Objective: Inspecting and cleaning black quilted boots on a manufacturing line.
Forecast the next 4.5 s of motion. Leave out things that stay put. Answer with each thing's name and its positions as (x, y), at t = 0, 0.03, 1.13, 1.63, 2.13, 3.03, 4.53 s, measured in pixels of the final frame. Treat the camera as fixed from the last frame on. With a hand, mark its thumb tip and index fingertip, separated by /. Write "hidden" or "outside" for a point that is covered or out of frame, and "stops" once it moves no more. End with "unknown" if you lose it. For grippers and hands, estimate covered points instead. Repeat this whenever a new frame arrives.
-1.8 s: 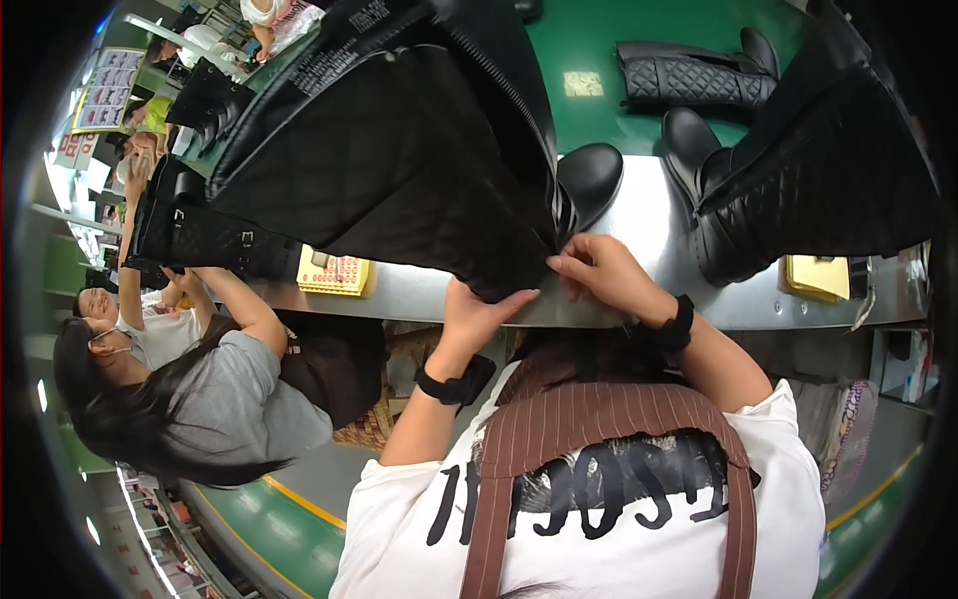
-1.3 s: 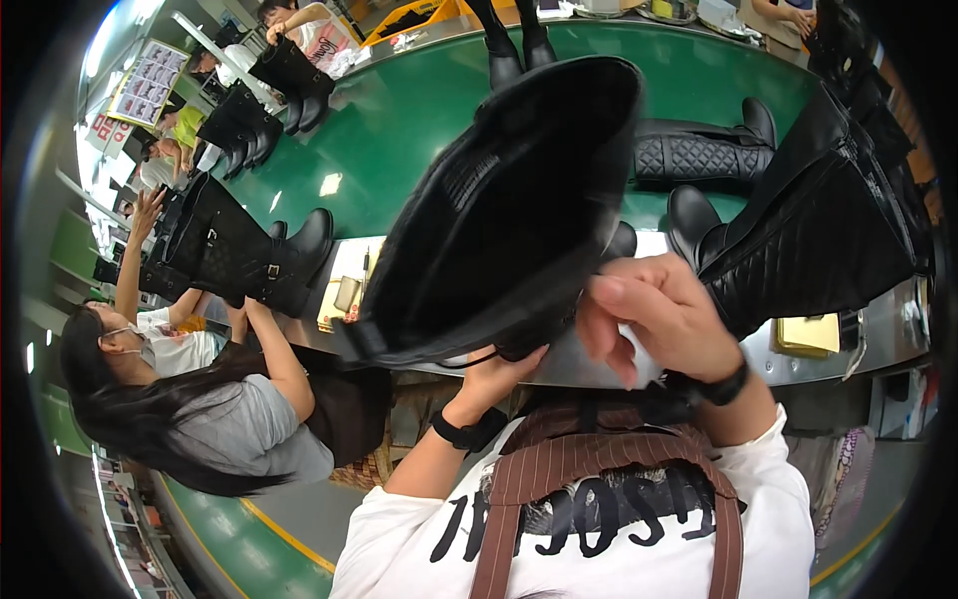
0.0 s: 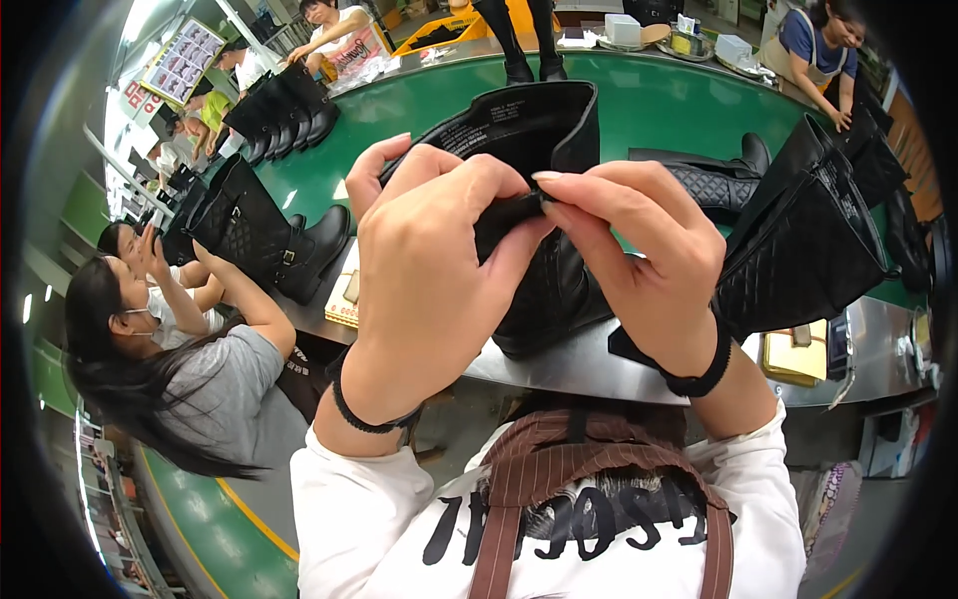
black quilted boot: (531, 225) (530, 226) (529, 189) (533, 186) (531, 189) (542, 198) (568, 170)
left hand: (523, 223)/(504, 192) (524, 221)/(506, 192) (526, 222)/(508, 208) (519, 226)/(511, 213) (520, 230)/(510, 220) (523, 195)/(533, 184) (563, 202)/(535, 64)
right hand: (565, 205)/(566, 170) (563, 204)/(562, 171) (555, 219)/(567, 198) (550, 221)/(562, 199) (546, 233)/(559, 219) (538, 254)/(567, 235) (609, 200)/(598, 260)

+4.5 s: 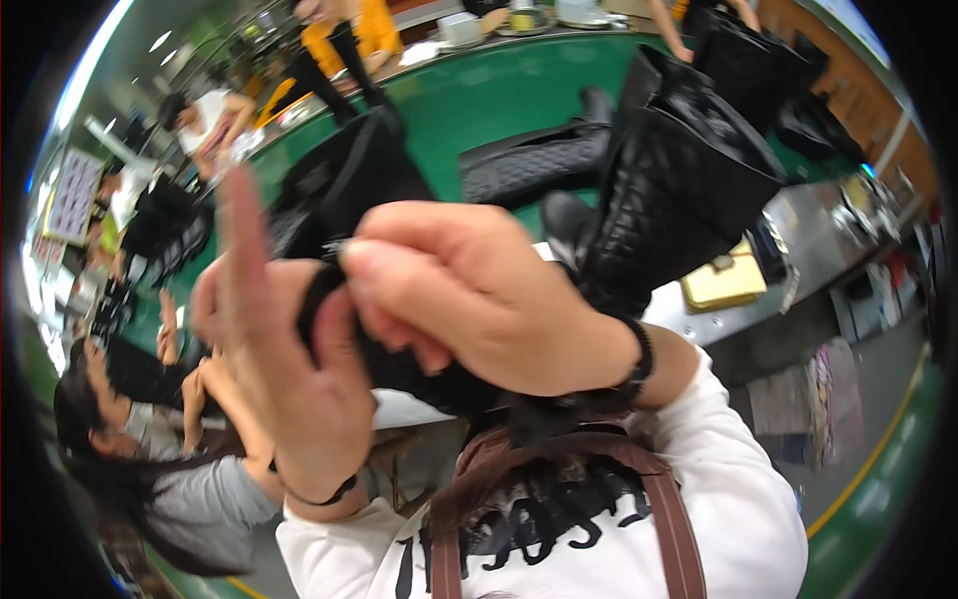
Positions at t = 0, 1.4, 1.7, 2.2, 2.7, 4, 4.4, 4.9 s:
black quilted boot: (367, 225) (352, 319) (321, 321) (312, 298) stops
black quilted boot: (659, 195) (640, 219) (644, 202) (666, 199) (662, 193) (593, 180) (626, 164) (593, 188)
left hand: (342, 276)/(251, 173) (551, 319)/(519, 256) (480, 306)/(477, 266) (577, 305)/(560, 300) (570, 293)/(576, 315) (586, 174)/(611, 221) (584, 165)/(608, 212) (502, 360)/(508, 353)
right hand: (368, 263)/(393, 318) (705, 240)/(810, 159) (703, 194)/(733, 132) (634, 307)/(652, 254) (595, 323)/(606, 289) (623, 145)/(589, 94) (625, 282)/(677, 181) (587, 327)/(588, 289)

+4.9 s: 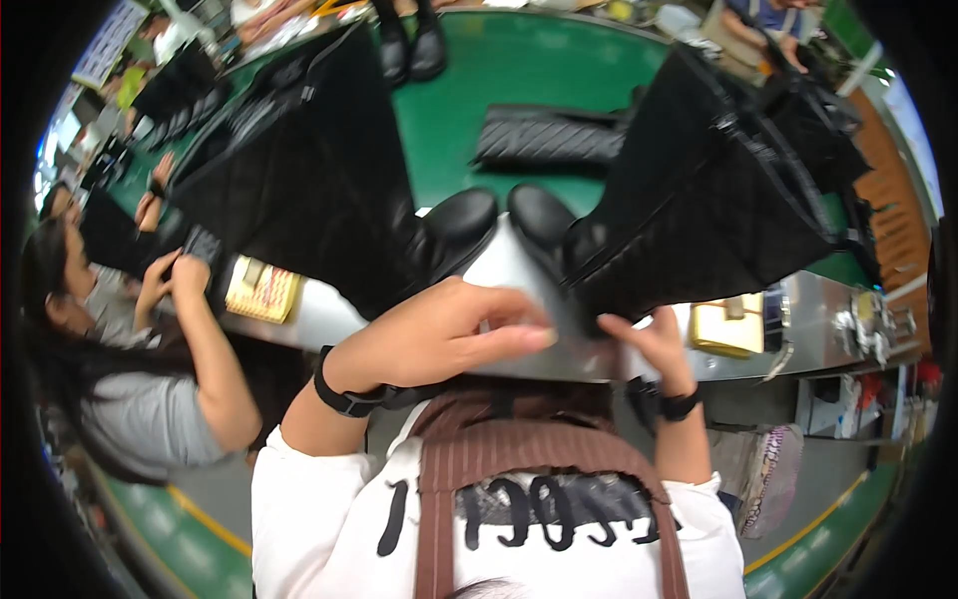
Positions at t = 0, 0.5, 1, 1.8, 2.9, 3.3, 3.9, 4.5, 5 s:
black quilted boot: (322, 187) (339, 188) (433, 121) (429, 133) (445, 157) (705, 239) (673, 174) (481, 66) (500, 56)
black quilted boot: (689, 202) (686, 216) (692, 168) (676, 163) (577, 269) (653, 122) (586, 121) (604, 82) (616, 78)
left hand: (536, 337)/(536, 329) (418, 317)/(403, 261) (487, 161)/(511, 158) (492, 188)/(506, 177) (314, 213)/(312, 171) (490, 174)/(510, 151) (488, 171)/(527, 169) (432, 156)/(471, 142) (441, 162)/(476, 154)
right hand: (600, 324)/(612, 287) (600, 324)/(610, 277) (624, 199)/(606, 180) (607, 215)/(590, 195) (648, 194)/(608, 181) (637, 213)/(601, 201) (645, 205)/(613, 189) stops

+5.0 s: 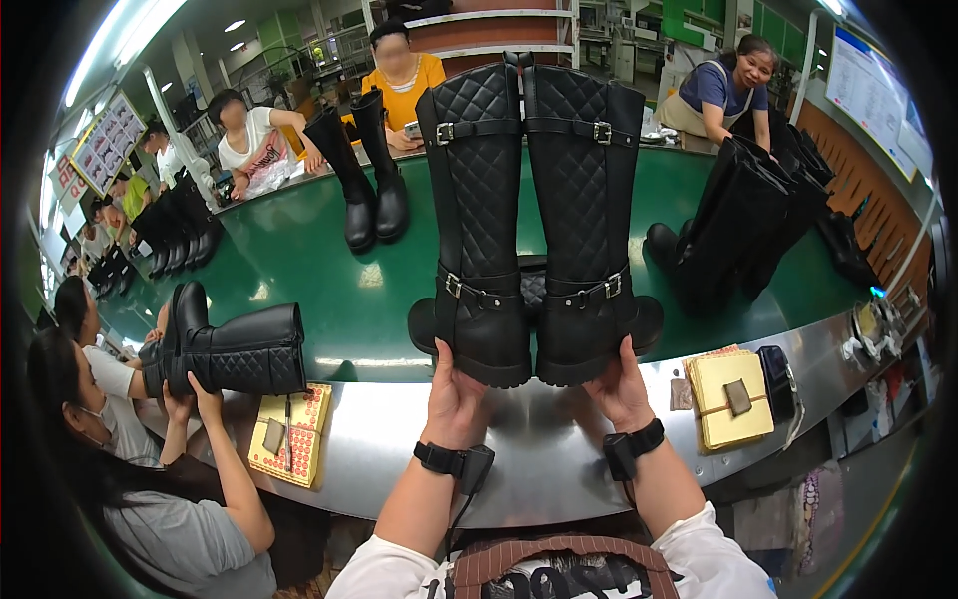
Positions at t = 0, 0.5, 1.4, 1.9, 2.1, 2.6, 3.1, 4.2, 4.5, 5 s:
black quilted boot: (476, 225) (484, 257) (600, 307) (483, 184) (468, 152) (454, 166) stops
black quilted boot: (587, 225) (588, 254) (719, 354) (539, 148) (502, 114) (492, 157) stops
black quilted boot: (533, 285) (533, 285) (533, 285) (533, 285) (533, 285) (533, 285) (509, 296) (613, 223) (613, 223) (516, 217)
black quilted boot: hidden hidden hidden hidden hidden (691, 232) (691, 232) (699, 222) (653, 213) (584, 241)
left hand: (436, 340)/(468, 324) (441, 338)/(470, 320) (502, 352)/(541, 345) (510, 364)/(534, 365) (513, 378)/(532, 376) (514, 380)/(531, 378) (514, 373)/(529, 376) (509, 369)/(524, 371) (513, 370)/(527, 373) (524, 372)/(536, 375)
right hand: (630, 336)/(595, 328) (633, 329)/(598, 323) (596, 378)/(592, 318) (517, 206)/(525, 188) (468, 172)/(505, 147) (480, 245)/(486, 218) (523, 310)/(498, 282) (659, 267)/(685, 243) (606, 255)/(657, 229) (549, 177)/(572, 185)

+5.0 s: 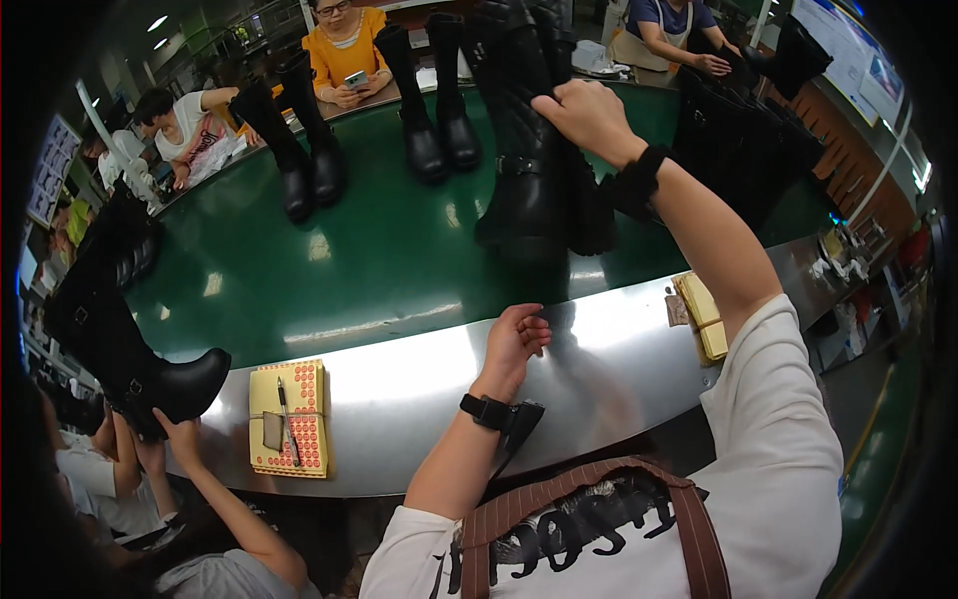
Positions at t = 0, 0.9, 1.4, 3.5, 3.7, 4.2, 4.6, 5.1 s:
black quilted boot: (516, 142) (289, 201) (281, 226) stops
black quilted boot: (581, 165) (342, 152) (333, 192) stops
black quilted boot: (716, 150) (716, 150) (716, 150) (409, 334) (418, 318) (488, 343) (478, 442) (513, 437)
black quilted boot: hidden hidden (739, 143) (710, 293) (723, 314) stops
left hand: (526, 306)/(537, 308) (517, 304)/(526, 304) (510, 310)/(522, 312) (482, 405)/(457, 373) (501, 412)/(482, 381) (536, 403)/(432, 336) outside/(592, 592) outside
right hand: (539, 104)/(559, 113) (366, 233)/(369, 209) (710, 174)/(752, 160) (740, 298)/(766, 274) (722, 323)/(753, 293) (643, 400)/(653, 357) (550, 387)/(548, 317) (582, 324)/(566, 349)

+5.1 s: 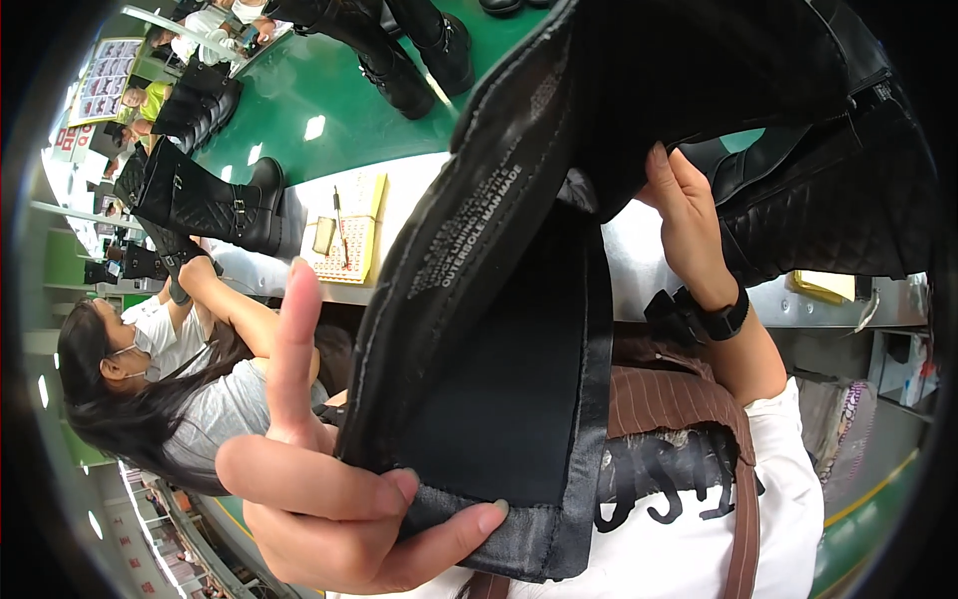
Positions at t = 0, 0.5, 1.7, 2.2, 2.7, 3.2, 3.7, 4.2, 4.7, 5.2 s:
black quilted boot: (539, 255) (426, 155) (574, 123) (575, 163) (550, 134) (450, 136) (473, 122) (490, 116) (482, 115) (462, 111)
left hand: (450, 491)/(491, 516) (374, 184)/(289, 127) (571, 272)/(530, 218) (571, 292)/(551, 252) (565, 262)/(532, 220) (548, 266)/(459, 212) (492, 40)/outside (401, 43)/outside (470, 123)/(474, 99) (528, 242)/(471, 233)
right hand: (654, 147)/(633, 178) (597, 152)/(587, 119) (594, 228)/(596, 244) (606, 239)/(600, 238) (597, 203)/(602, 229) (569, 152)/(569, 197) (568, 169)/(557, 202) (576, 173)/(567, 211) (570, 168)/(561, 206) (583, 171)/(571, 207)

